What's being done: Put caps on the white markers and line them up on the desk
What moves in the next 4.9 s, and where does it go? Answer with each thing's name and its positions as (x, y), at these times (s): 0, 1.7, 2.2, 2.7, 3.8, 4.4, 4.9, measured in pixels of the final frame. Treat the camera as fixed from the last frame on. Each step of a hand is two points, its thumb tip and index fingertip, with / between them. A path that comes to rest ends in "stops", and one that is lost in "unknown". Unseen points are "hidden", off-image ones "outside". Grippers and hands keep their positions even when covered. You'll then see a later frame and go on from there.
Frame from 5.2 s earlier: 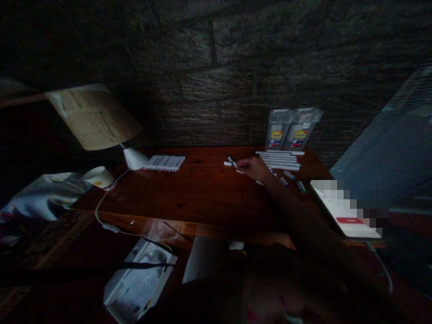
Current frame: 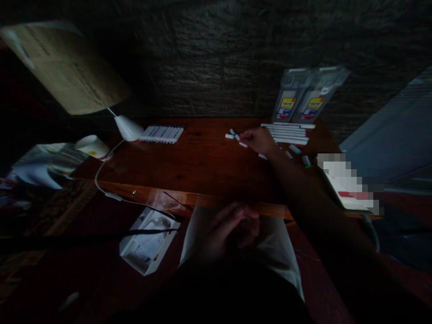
left hand: (242, 207)/(254, 220) (261, 232)/(266, 226) unknown

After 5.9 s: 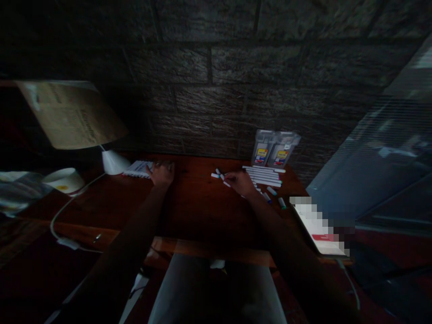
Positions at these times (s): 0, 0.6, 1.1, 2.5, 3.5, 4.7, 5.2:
white marker: hidden (172, 169) (192, 172) (210, 172) (214, 175) (210, 173) (208, 171)
left hand: (172, 163)/(170, 163) (178, 169)/(175, 169) (197, 174)/(201, 173) (218, 172)/(220, 168) (220, 177)/(222, 174) (218, 176)/(222, 171) (218, 174)/(221, 170)
right hand: (225, 179)/(222, 180) (225, 179)/(222, 179) (224, 181)/(221, 180) (227, 171)/(222, 168) (228, 175)/(222, 172) (220, 177)/(219, 174) (224, 173)/(222, 169)

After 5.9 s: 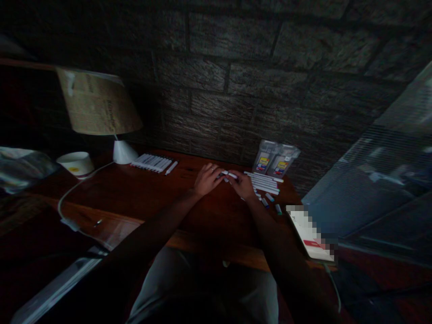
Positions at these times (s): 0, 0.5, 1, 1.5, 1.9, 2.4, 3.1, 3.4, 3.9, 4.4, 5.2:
white marker: (217, 170) (209, 166) stops
left hand: (224, 177)/(225, 173) (214, 166)/(211, 178) (209, 163)/(210, 176) (208, 167)/(210, 175) (212, 166)/(212, 176) stops
right hand: (227, 176)/(226, 173) (225, 178)/(225, 173) (225, 186)/(225, 181) (225, 185)/(226, 177) (229, 179)/(226, 177) (236, 177)/(231, 176) (232, 181)/(229, 179) (229, 182)/(228, 180) (229, 183)/(226, 180) (228, 183)/(228, 181) (230, 176)/(230, 170)

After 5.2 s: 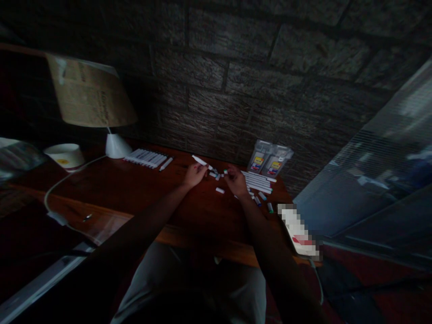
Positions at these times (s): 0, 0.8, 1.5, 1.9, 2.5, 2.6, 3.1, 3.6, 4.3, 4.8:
white marker: (203, 163) (201, 160) (204, 162) (203, 161) (203, 162) (203, 161) (209, 166) (214, 167) (214, 175) (211, 174)
white marker cap with green end: (225, 172) (219, 178) stops
left hand: (208, 165)/(206, 173) (206, 162)/(204, 170) (208, 163)/(209, 175) (205, 160)/(207, 173) (206, 160)/(209, 174) (205, 159)/(209, 173) (213, 167)/(211, 181) (219, 175)/(221, 172) (217, 177)/(222, 174) (217, 178)/(221, 174)
right hand: (224, 174)/(224, 167) (213, 181)/(217, 182) (217, 180)/(216, 173) (218, 179)/(217, 173) (217, 177)/(216, 171) (216, 178)/(217, 171) (216, 178)/(216, 172) (222, 175)/(220, 173) (220, 177)/(221, 171) (221, 178)/(220, 168)

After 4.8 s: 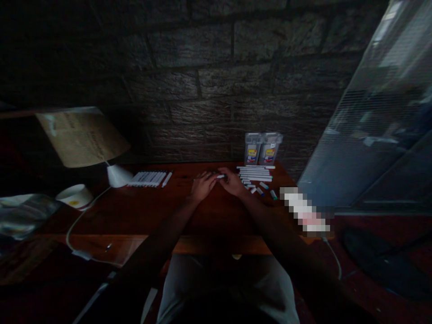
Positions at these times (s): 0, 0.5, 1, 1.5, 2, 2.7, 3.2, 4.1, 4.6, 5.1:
white marker: (211, 177) (207, 177) (207, 177) (207, 176) (207, 177) (204, 178) (203, 179) (202, 182) stops
white marker cap with green end: (221, 176) (217, 174) (216, 174) (217, 173) (217, 175) (215, 177) (214, 177) (212, 181) stops
left hand: (217, 179)/(220, 175) (216, 178)/(217, 172) (215, 177)/(215, 174) (216, 177)/(215, 172) (213, 178)/(214, 175) (211, 178)/(211, 177) (218, 179)/(211, 177) (218, 182)/(209, 183) stops
right hand: (221, 179)/(217, 170) (221, 176)/(219, 172) (220, 173)/(218, 172) (220, 174)/(218, 171) (220, 177)/(217, 173) (218, 178)/(215, 174) (220, 177)/(217, 177) (219, 177)/(217, 181) stops

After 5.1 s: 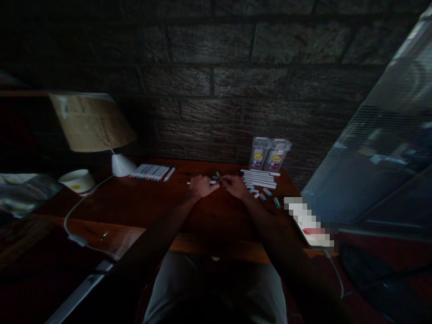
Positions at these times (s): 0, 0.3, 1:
white marker: (203, 183) (202, 180) (196, 164)
white marker cap with green end: (213, 182) (212, 179) (194, 158)
left hand: (219, 183)/(209, 184) (219, 179)/(209, 181) (200, 164)/(200, 161)
right hand: (221, 179)/(218, 183) (226, 177)/(223, 173) (213, 182)/(214, 176)

